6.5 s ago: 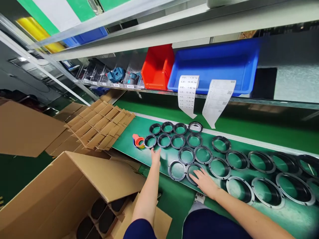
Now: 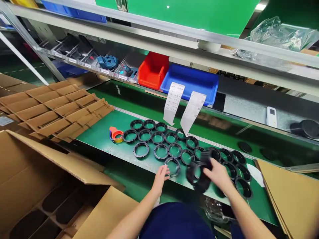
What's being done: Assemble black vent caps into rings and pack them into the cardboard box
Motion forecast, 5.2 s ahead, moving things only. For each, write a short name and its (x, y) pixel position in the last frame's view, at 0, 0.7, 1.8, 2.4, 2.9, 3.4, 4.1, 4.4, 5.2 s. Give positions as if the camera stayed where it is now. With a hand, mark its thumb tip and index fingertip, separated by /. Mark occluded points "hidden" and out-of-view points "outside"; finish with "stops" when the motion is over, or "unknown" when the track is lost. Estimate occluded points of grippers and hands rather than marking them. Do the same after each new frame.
black louvered vent cap: (245, 147) (245, 147) (245, 147) (226, 143) (205, 139) (199, 153) (198, 163) (201, 167) (198, 172)
stack of black plastic rings: (202, 173) (176, 160) hidden hidden hidden hidden hidden hidden hidden
black plastic ring: hidden (149, 175) hidden hidden (151, 161) stops
left hand: (165, 167)/(167, 166) (150, 174)/(148, 171) unknown
right hand: (197, 167)/(197, 163) (176, 165)/(179, 167) (204, 140)/(204, 141) unknown

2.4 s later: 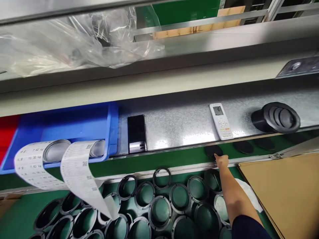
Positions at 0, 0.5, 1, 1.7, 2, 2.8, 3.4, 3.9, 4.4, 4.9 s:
black louvered vent cap: (190, 177) (144, 213) outside outside outside outside outside outside outside outside
black louvered vent cap: (243, 147) (243, 147) (243, 147) (243, 147) (243, 147) (243, 147) (243, 147) (233, 147) (178, 173) outside
black plastic ring: (183, 230) (183, 230) (183, 230) hidden hidden outside outside outside stops

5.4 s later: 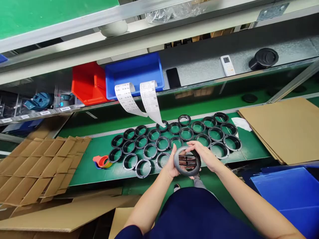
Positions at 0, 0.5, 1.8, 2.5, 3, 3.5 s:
black louvered vent cap: hidden hidden (189, 154) (192, 159) (149, 228) outside
black louvered vent cap: (187, 161) (191, 160) (216, 150) (215, 153) (177, 194) outside
black plastic ring: hidden hidden (189, 156) (193, 160) (151, 229) outside
black plastic ring: (219, 151) (219, 151) (215, 154) (216, 155) (181, 194) outside
left hand: (175, 144)/(193, 149) (185, 147)/(197, 155) (204, 154)/(204, 147) (202, 169)/(194, 151) unknown
right hand: (195, 146)/(187, 152) (193, 178)/(189, 159) (211, 156)/(219, 145) (207, 156)/(209, 144) unknown

